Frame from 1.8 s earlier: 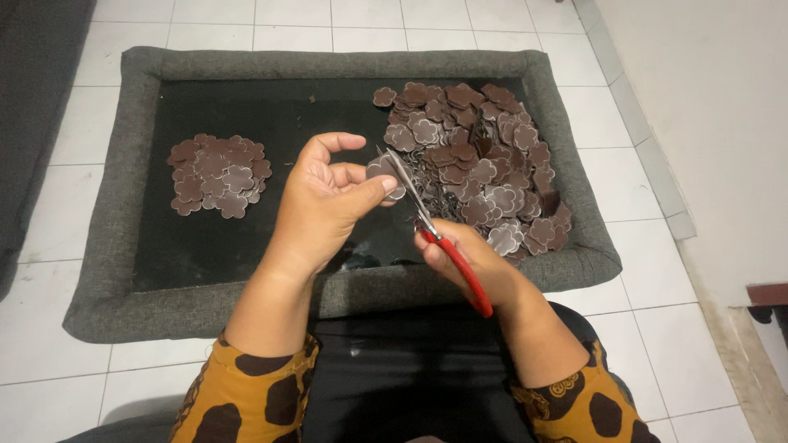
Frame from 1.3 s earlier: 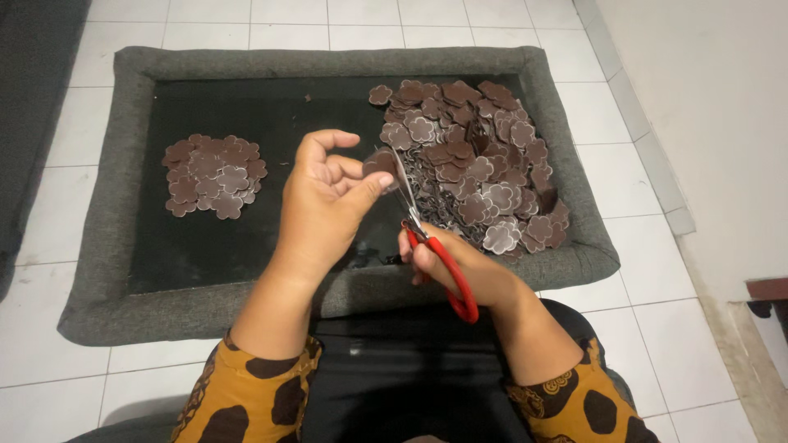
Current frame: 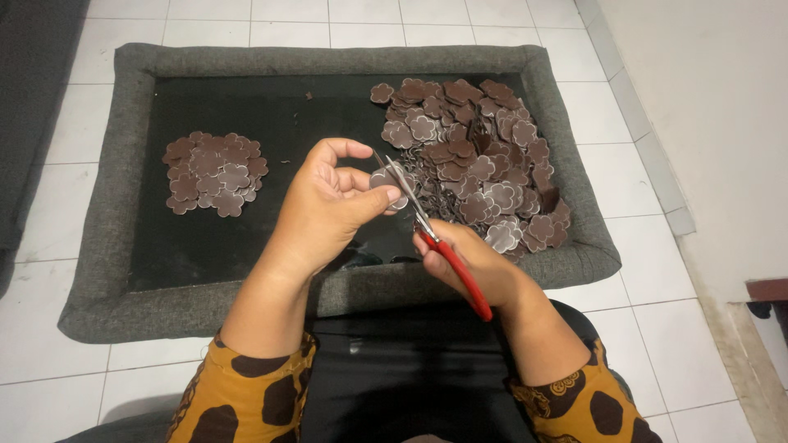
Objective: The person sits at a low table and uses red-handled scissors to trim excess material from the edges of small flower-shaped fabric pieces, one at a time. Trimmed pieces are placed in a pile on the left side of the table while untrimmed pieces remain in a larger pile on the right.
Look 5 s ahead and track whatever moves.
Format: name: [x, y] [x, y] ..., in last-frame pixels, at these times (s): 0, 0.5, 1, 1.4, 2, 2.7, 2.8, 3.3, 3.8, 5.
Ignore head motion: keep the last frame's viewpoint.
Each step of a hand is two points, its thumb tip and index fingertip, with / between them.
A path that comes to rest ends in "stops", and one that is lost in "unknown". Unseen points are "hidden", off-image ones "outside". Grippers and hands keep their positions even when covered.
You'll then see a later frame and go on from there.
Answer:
brown flower-shaped fabric piece: [389, 191] [400, 191] [415, 201] [420, 207] [417, 207] [415, 203] [414, 203] [408, 203] [402, 202] [393, 203]
left hand: [390, 190]/[370, 155] [402, 192]/[393, 184] [415, 200]/[410, 201] [418, 208]/[412, 208] [412, 197]/[415, 199] [412, 194]/[414, 194] [412, 194]/[414, 194] [407, 193]/[410, 191] [404, 192]/[406, 193] [397, 190]/[398, 192]
right hand: [423, 261]/[433, 258] [429, 257]/[413, 242] [428, 262]/[410, 230] [441, 257]/[406, 236] [438, 253]/[415, 246] [437, 247]/[431, 254] [434, 247]/[431, 254] [432, 246]/[435, 256] [431, 254]/[431, 257] [425, 247]/[426, 259]

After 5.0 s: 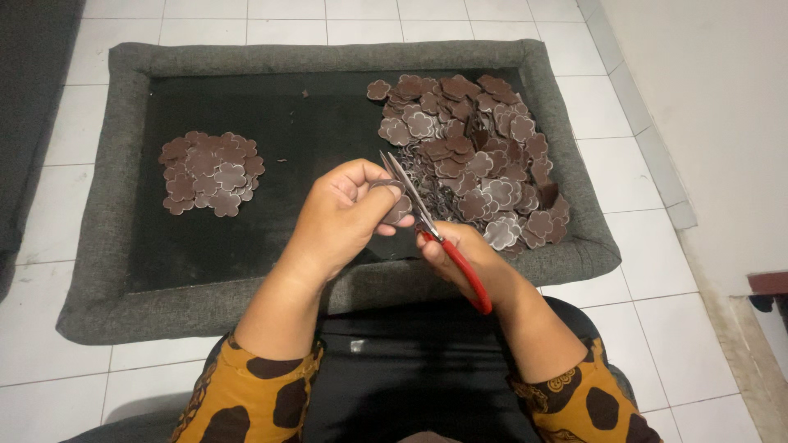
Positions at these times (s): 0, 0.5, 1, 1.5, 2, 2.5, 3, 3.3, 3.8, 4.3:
brown flower-shaped fabric piece: [390, 201] [384, 195] [388, 177] [387, 184] [390, 186] [389, 189] [389, 188] [388, 188] [385, 184] [382, 189]
left hand: [394, 188]/[395, 190] [393, 185]/[390, 186] [392, 181]/[396, 181] [393, 184]/[392, 187] [397, 188]/[396, 191] [398, 189]/[397, 190] [397, 190]/[398, 191] [396, 189]/[397, 190] [393, 189]/[388, 177] [393, 193]/[370, 172]

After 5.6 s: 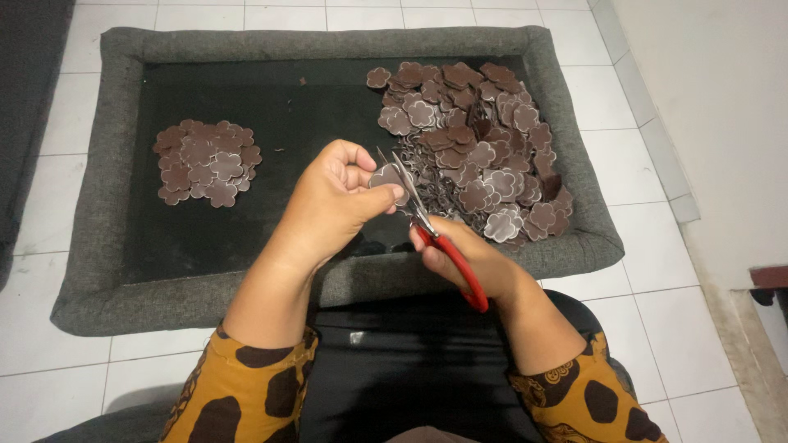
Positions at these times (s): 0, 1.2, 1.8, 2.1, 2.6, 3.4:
brown flower-shaped fabric piece: [388, 185] [397, 185] [413, 192] [418, 190] [413, 184] [415, 181]
left hand: [396, 188]/[374, 168] [404, 187]/[398, 177] [414, 191]/[411, 193] [418, 187]/[413, 194] [415, 180]/[417, 176] [416, 176]/[416, 173]
right hand: [422, 256]/[425, 254] [423, 257]/[428, 248] [440, 248]/[415, 239] [431, 242]/[410, 218] [430, 242]/[420, 237] [435, 228]/[424, 238]

